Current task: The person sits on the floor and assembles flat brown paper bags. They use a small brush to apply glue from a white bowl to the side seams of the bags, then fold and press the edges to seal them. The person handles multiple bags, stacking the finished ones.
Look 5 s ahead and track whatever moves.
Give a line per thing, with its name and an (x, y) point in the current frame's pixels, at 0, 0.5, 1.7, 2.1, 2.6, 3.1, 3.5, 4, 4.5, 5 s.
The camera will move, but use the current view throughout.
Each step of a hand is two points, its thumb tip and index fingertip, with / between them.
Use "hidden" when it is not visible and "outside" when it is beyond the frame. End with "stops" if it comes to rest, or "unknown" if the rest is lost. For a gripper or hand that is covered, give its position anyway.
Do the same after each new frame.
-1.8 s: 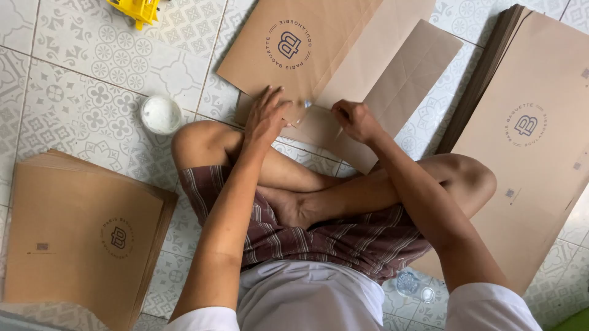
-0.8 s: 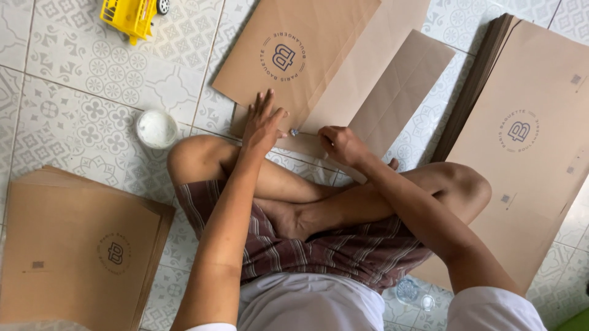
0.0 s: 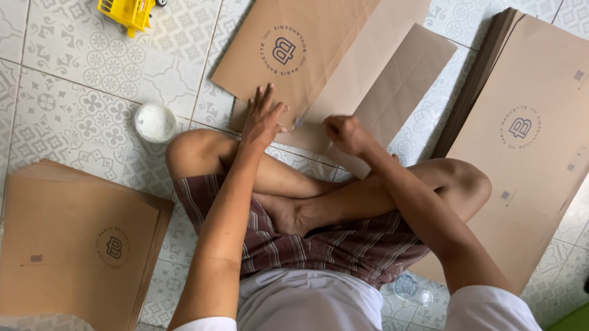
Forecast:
small glue brush: (316, 123) (332, 99) (316, 120) (314, 121) (311, 126) (307, 135) (307, 133) (308, 127) (325, 103) (311, 126)
right hand: (329, 127)/(329, 131) (344, 103)/(342, 105) (328, 125)/(324, 124) (327, 123)/(325, 125) (325, 128)/(321, 127) (320, 133)/(316, 133) (321, 134)/(318, 133) (321, 130)/(318, 127) (337, 109)/(335, 109) (325, 127)/(322, 126)

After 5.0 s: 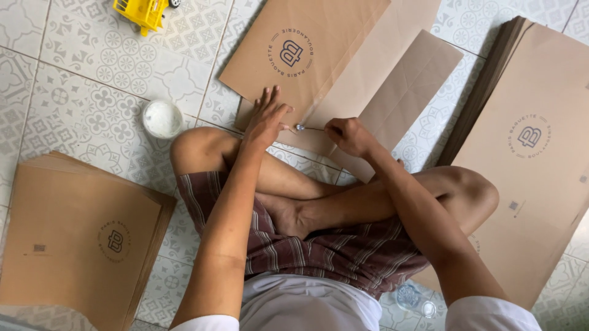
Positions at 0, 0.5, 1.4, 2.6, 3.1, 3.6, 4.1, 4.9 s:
small glue brush: (317, 129) (337, 102) (385, 50) (366, 55) (355, 69) (356, 70) (344, 86) (339, 89)
left hand: (287, 127)/(290, 111) (287, 126)/(289, 110) (291, 138)/(293, 87) stops
right hand: (331, 130)/(327, 129) (351, 110)/(348, 108) (398, 60)/(393, 61) (378, 61)/(376, 61) (367, 72)/(365, 73) (366, 77)/(366, 76) (356, 89)/(354, 89) (350, 93)/(351, 95)

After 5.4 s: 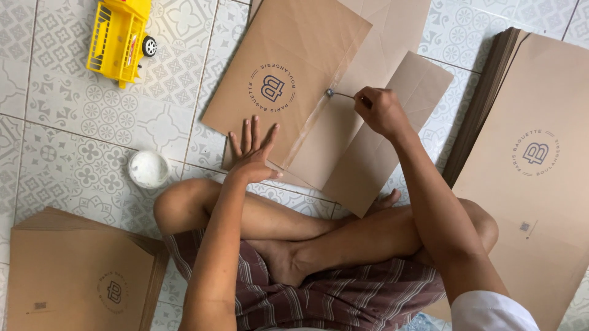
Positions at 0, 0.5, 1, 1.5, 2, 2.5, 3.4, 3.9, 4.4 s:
small glue brush: (346, 96) (340, 104) (354, 81) (383, 69) (417, 133) (387, 147) (350, 181) (323, 156) (319, 167)
brown paper bag with logo and open side flap: (328, 109) (328, 109) (328, 109) (328, 109) (328, 109) (334, 102) (294, 238) (290, 234) (290, 230)
left hand: (284, 173)/(275, 124) (283, 172)/(276, 124) (284, 172)/(276, 124) (284, 173)/(276, 124) (281, 171)/(263, 115) (229, 110)/(213, 90) (245, 233)/(250, 203) (193, 190)/(186, 168) (208, 190)/(201, 166)
right hand: (359, 101)/(358, 104) (352, 107)/(351, 107) (367, 89)/(362, 87) (399, 75)/(398, 76) (420, 142)/(413, 143) (391, 155)/(391, 157) (370, 191)/(370, 181) (336, 156)/(336, 152) (332, 167)/(330, 161)

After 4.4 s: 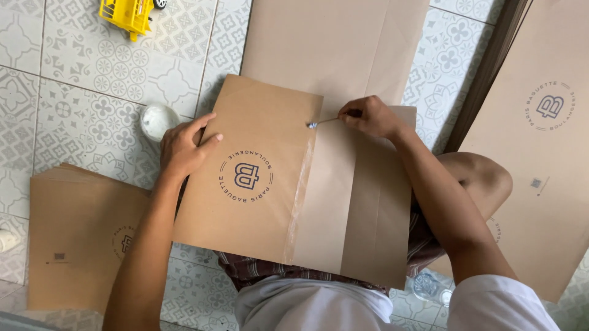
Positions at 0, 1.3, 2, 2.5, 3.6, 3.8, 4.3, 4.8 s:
small glue brush: (329, 120) (330, 125) (334, 111) (338, 100) (336, 107) (339, 99) stops
left hand: (220, 137)/(214, 113) (220, 139)/(218, 118) (221, 140)/(219, 121) stops
right hand: (343, 120)/(341, 115) (345, 124)/(342, 119) (347, 114)/(343, 107) (352, 102)/(348, 98) (350, 106)/(345, 104) (353, 101)/(348, 99) (349, 100)/(345, 99) (352, 98)/(349, 96)

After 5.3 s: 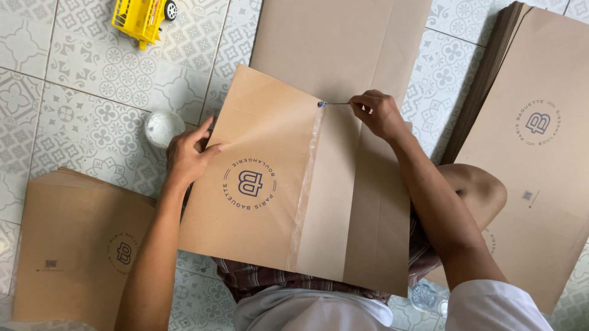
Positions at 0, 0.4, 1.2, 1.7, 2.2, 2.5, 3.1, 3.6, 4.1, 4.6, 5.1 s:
small glue brush: (340, 104) (342, 108) (342, 102) (339, 101) (342, 100) (338, 108) (344, 95) (333, 121) (326, 136) (329, 134) (333, 125)
left hand: (223, 147)/(211, 118) (219, 144)/(212, 134) (218, 144)/(212, 136) (215, 144)/(210, 138) (214, 144)/(210, 139) (215, 144)/(211, 140) (213, 144)/(208, 138) stops
right hand: (355, 106)/(351, 103) (358, 107)/(356, 106) (359, 102)/(356, 102) (354, 103)/(351, 103) (359, 102)/(353, 102) (354, 108)/(349, 108) (361, 99)/(356, 99) (348, 122)/(343, 119) (340, 135)/(335, 133) (345, 134)/(338, 131) (349, 128)/(344, 128)

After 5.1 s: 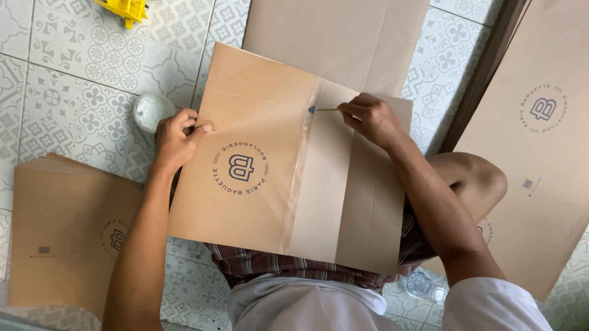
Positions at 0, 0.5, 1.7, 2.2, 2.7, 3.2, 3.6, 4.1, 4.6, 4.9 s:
small glue brush: (329, 109) (329, 113) (322, 132) (346, 78) (365, 58) (364, 48) (348, 76) (347, 80) (348, 81) (340, 89)
brown paper bag with logo and open side flap: (294, 169) (295, 170) (295, 167) (302, 102) (338, 72) stops
left hand: (208, 127)/(200, 120) (208, 127)/(200, 121) (206, 126)/(198, 118) (211, 50)/(206, 31) (286, 99)/(290, 62) (290, 102)/(285, 67) stops
right hand: (346, 113)/(341, 113) (343, 116)/(338, 117) (337, 134)/(331, 130) (366, 81)/(360, 79) (380, 64)/(376, 61) (379, 53)/(373, 52) (359, 79)/(357, 84) (357, 85)/(357, 90) (357, 87)/(364, 99) (351, 95)/(351, 100)

